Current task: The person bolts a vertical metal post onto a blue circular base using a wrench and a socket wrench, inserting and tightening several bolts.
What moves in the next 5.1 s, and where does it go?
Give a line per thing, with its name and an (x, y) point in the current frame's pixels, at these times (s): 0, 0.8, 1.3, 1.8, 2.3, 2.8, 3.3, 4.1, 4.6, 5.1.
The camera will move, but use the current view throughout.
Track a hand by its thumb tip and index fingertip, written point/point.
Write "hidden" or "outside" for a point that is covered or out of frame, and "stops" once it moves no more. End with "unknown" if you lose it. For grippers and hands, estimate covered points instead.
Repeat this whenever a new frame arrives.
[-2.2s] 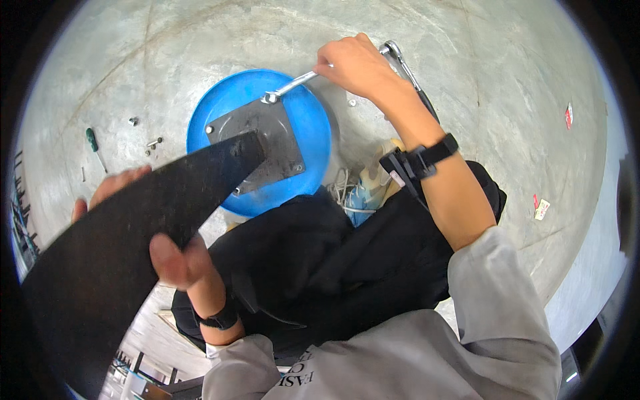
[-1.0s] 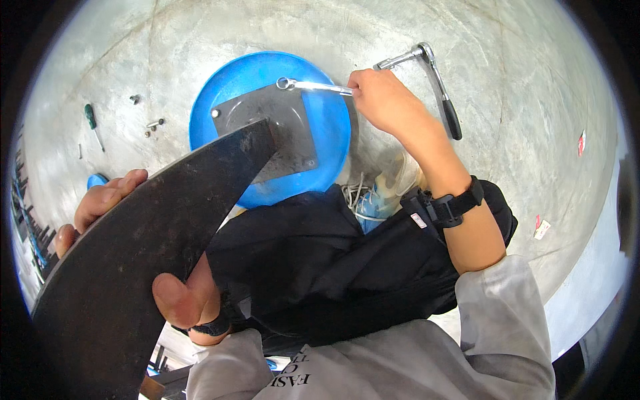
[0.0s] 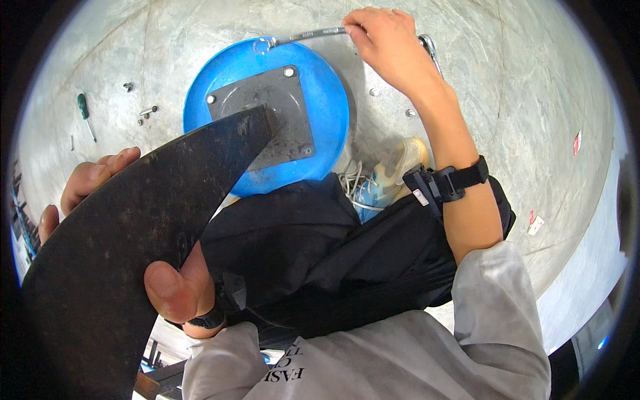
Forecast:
silver combination wrench: (328, 32) (340, 91) (336, 49) (334, 70) (340, 83) (338, 88) (324, 22) (338, 66) (340, 88) (342, 60)
left hand: (143, 260)/(89, 168) (139, 267)/(70, 181) (141, 263)/(57, 188) (135, 265)/(82, 172) (141, 269)/(63, 181) (141, 259)/(56, 182) (144, 260)/(63, 181) (140, 267)/(58, 180) (187, 259)/(183, 220) (338, 123)/(320, 77)
right hand: (359, 33)/(355, 29) (362, 97)/(359, 102) (358, 49)/(353, 46) (352, 66)/(352, 66) (361, 87)/(360, 94) (356, 91)/(357, 99) (350, 24)/(353, 25) (358, 65)/(361, 65) (363, 89)/(365, 95) (365, 59)/(363, 57)

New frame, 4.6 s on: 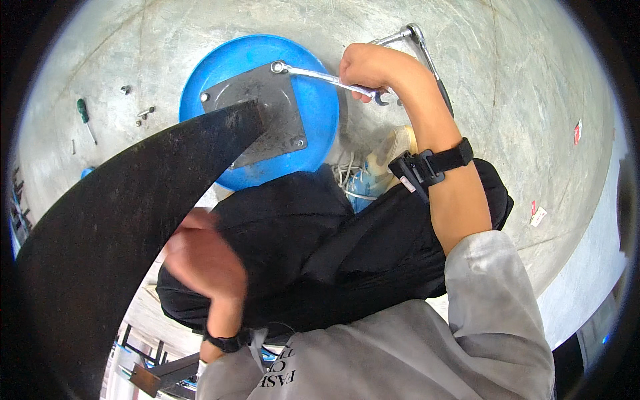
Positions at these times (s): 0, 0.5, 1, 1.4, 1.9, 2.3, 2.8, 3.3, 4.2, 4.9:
silver combination wrench: (332, 80) (333, 53) (327, 70) (325, 103) (321, 105) (334, 54) (309, 48) (323, 85) (330, 45) (325, 63)
left hand: (183, 248)/(179, 211) (331, 114)/(311, 70) (327, 119)/(312, 64) unknown
right hand: (355, 80)/(357, 86) (356, 51)/(354, 49) (351, 75)/(348, 70) (334, 115)/(330, 120) (336, 119)/(334, 127) (360, 62)/(359, 61) (337, 48)/(335, 43) (335, 87)/(347, 95) (353, 43)/(349, 39) (349, 63)/(346, 58)

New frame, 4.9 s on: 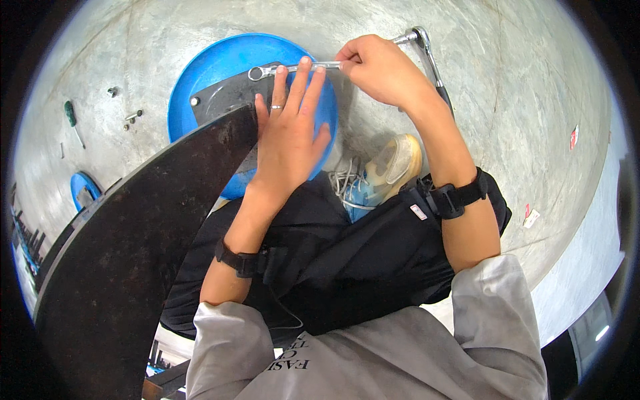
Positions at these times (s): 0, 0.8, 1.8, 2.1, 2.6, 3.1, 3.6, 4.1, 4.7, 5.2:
silver combination wrench: (322, 65) (333, 87) (327, 63) (332, 89) (333, 69) (329, 92) (328, 50) (322, 67) (334, 82) (330, 63)
left hand: (320, 126)/(321, 71) (323, 134)/(324, 81) (321, 118)/(313, 65) (327, 127)/(323, 72) (328, 128)/(321, 75) (327, 129)/(313, 78) (321, 118)/(311, 73) (323, 116)/(313, 67) (334, 131)/(324, 76) (328, 126)/(322, 81)
right hand: (348, 66)/(344, 60) (357, 98)/(350, 100) (352, 59)/(352, 58) (346, 96)/(346, 102) (357, 74)/(360, 72) (350, 99)/(356, 107) (353, 54)/(354, 50) (345, 65)/(346, 62) (354, 87)/(360, 90) (357, 76)/(354, 75)

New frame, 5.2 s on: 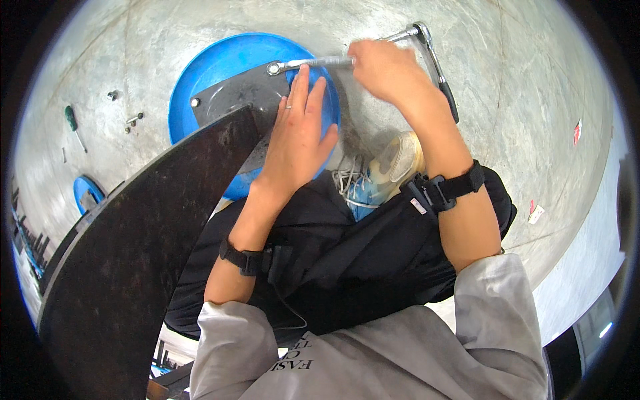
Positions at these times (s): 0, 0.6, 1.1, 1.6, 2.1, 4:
silver combination wrench: (330, 61) (323, 77) (331, 74) (331, 83) (329, 47) (331, 70)
left hand: (329, 125)/(323, 80) (327, 118)/(308, 67) (330, 126)/(317, 71) stops
right hand: (358, 74)/(355, 72) (348, 67)/(347, 66) (358, 79)/(354, 80) (361, 91)/(357, 94) (360, 49)/(350, 41) (360, 79)/(358, 79)

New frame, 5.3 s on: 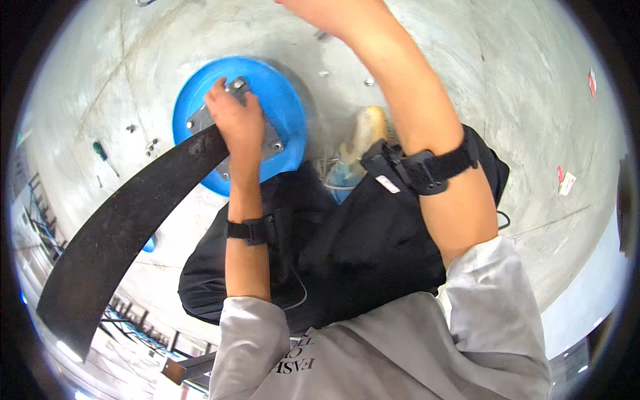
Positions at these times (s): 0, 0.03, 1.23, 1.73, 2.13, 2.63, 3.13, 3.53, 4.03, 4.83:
silver combination wrench: (146, 2) outside outside outside outside outside outside outside outside outside
silver hex bolt: (238, 84) (238, 84) hidden hidden hidden hidden hidden (219, 84) (222, 84) (224, 86)
left hand: (255, 93)/(232, 74) (252, 91)/(231, 75) (224, 82)/(209, 92) (225, 79)/(206, 92) (228, 80)/(207, 97) (223, 78)/(206, 94) (220, 81)/(206, 96) (225, 86)/(217, 84) stops

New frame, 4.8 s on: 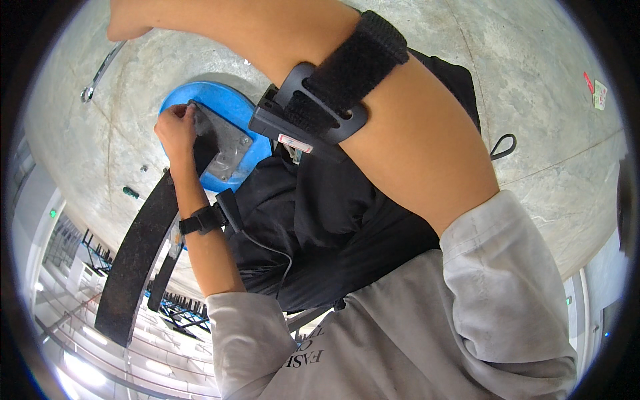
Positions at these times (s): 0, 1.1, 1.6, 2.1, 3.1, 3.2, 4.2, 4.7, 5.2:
silver combination wrench: (108, 60) (112, 60) (112, 60) (115, 48) hidden hidden (119, 74) (152, 38) (180, 14)
silver hex bolt: (188, 108) (189, 111) (190, 110) (207, 103) (283, 70) (285, 69) (269, 76) hidden hidden
silver hex bolt: (253, 58) (253, 58) (253, 58) (253, 58) (253, 58) (253, 58) (242, 80) (205, 178) (194, 234)
left hand: (191, 106)/(185, 109) (196, 115)/(190, 106) (197, 117)/(189, 109) (211, 106)/(201, 104) (287, 75)/(279, 73) (288, 74)/(278, 72) (277, 72)/(271, 63) (284, 78)/(281, 71) (210, 212)/(208, 208)
right hand: (137, 15)/(151, 3) (143, 5)/outside (144, 0)/outside outside (146, 10)/outside (147, 10)/outside (135, 18)/(165, 11) (140, 20)/(169, 7) (179, 4)/outside

